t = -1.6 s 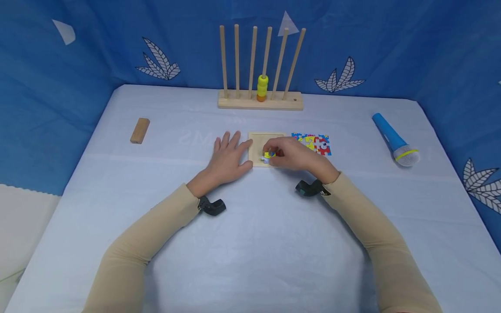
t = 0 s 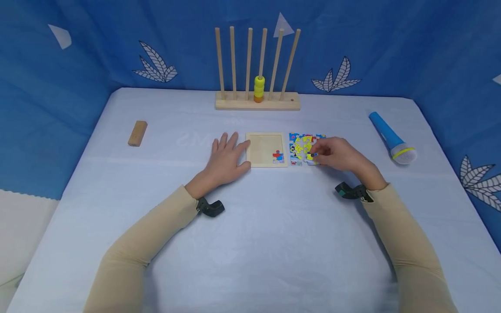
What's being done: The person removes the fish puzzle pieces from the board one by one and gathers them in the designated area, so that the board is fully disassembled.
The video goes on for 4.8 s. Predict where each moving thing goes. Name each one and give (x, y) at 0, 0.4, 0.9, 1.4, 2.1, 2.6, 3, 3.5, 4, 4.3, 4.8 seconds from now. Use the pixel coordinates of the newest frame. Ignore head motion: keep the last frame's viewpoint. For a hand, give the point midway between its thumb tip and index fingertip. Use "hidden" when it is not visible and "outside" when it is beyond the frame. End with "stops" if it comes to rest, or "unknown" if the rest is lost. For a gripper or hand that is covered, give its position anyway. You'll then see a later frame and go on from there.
right hand: (314, 157) (312, 158) (311, 159) (310, 160) (311, 160) (311, 161) (313, 160) (308, 156) (276, 154) (276, 157) (276, 158)

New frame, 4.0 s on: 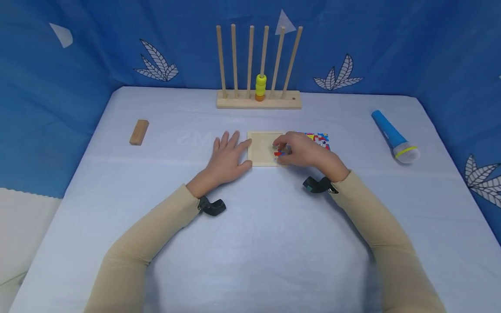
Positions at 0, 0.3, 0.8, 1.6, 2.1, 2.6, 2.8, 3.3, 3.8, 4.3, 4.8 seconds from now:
red and blue puzzle piece: (279, 156) (279, 155) (279, 155) (280, 154) (282, 150) (319, 148) (326, 151) (327, 155) (327, 156) stops
right hand: (277, 153) (277, 156) (277, 157) (276, 159) (280, 153) (317, 149) (327, 153) (327, 154) (327, 155) stops

